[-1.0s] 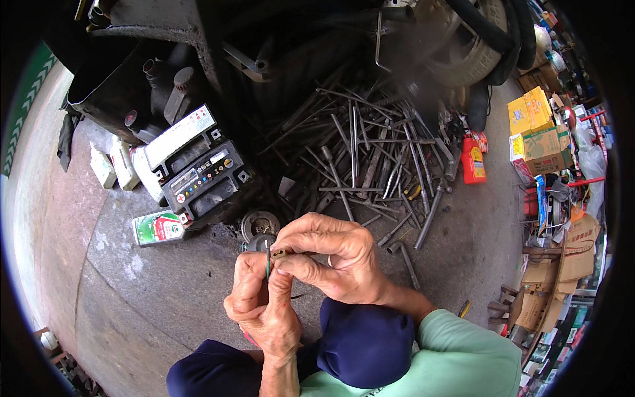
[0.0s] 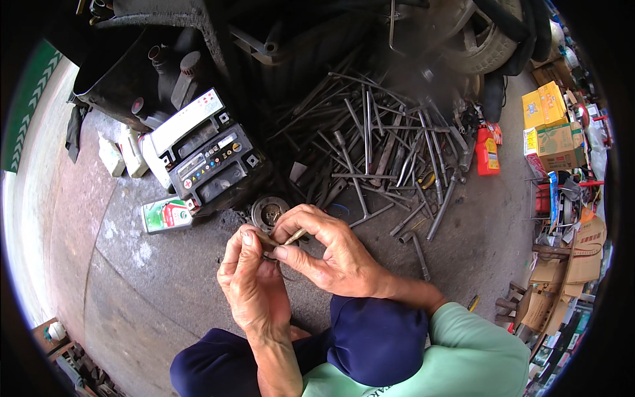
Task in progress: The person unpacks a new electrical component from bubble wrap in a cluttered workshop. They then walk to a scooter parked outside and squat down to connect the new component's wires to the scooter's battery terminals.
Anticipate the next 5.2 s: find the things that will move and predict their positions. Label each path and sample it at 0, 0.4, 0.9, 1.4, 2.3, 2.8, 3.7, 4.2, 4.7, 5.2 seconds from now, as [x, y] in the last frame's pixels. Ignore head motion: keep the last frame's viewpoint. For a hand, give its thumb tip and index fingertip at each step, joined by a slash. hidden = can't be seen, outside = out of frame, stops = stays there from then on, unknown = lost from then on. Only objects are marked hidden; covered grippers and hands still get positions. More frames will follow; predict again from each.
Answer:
round grey electrical component with wire leads: [277, 246] [286, 221] [285, 240] [278, 236] [279, 223] [291, 206] [301, 203] [283, 204] [304, 204] [305, 210]
left hand: [248, 239]/[256, 234] [249, 234]/[256, 230] [257, 239]/[271, 232] [253, 239]/[267, 242] [272, 243]/[285, 236] [325, 237]/[326, 242] [338, 243]/[333, 233] [322, 229]/[314, 219] [329, 230]/[316, 214] [331, 236]/[318, 222]
right hand: [280, 251]/[282, 239] [285, 253]/[286, 244] [292, 241]/[285, 237] [290, 257]/[285, 250] [308, 258]/[309, 251] [336, 260]/[332, 246] [338, 254]/[328, 238] [331, 227]/[324, 205] [328, 226]/[325, 221] [331, 229]/[329, 225]

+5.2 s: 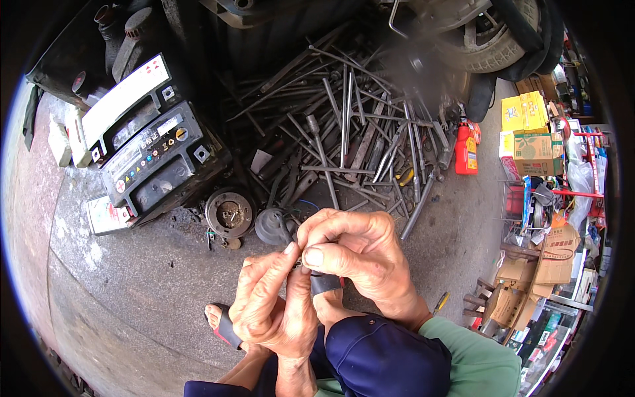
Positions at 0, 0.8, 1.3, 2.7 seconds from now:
round grey electrical component with wire leads: [274, 226] [276, 221] [280, 225] [253, 236]
left hand: [307, 260]/[292, 245] [272, 263]/[262, 246] [290, 280]/[282, 266] [286, 291]/[277, 272]
right hand: [310, 255]/[307, 249] [294, 258]/[290, 238] [295, 280]/[296, 269] [284, 289]/[278, 275]

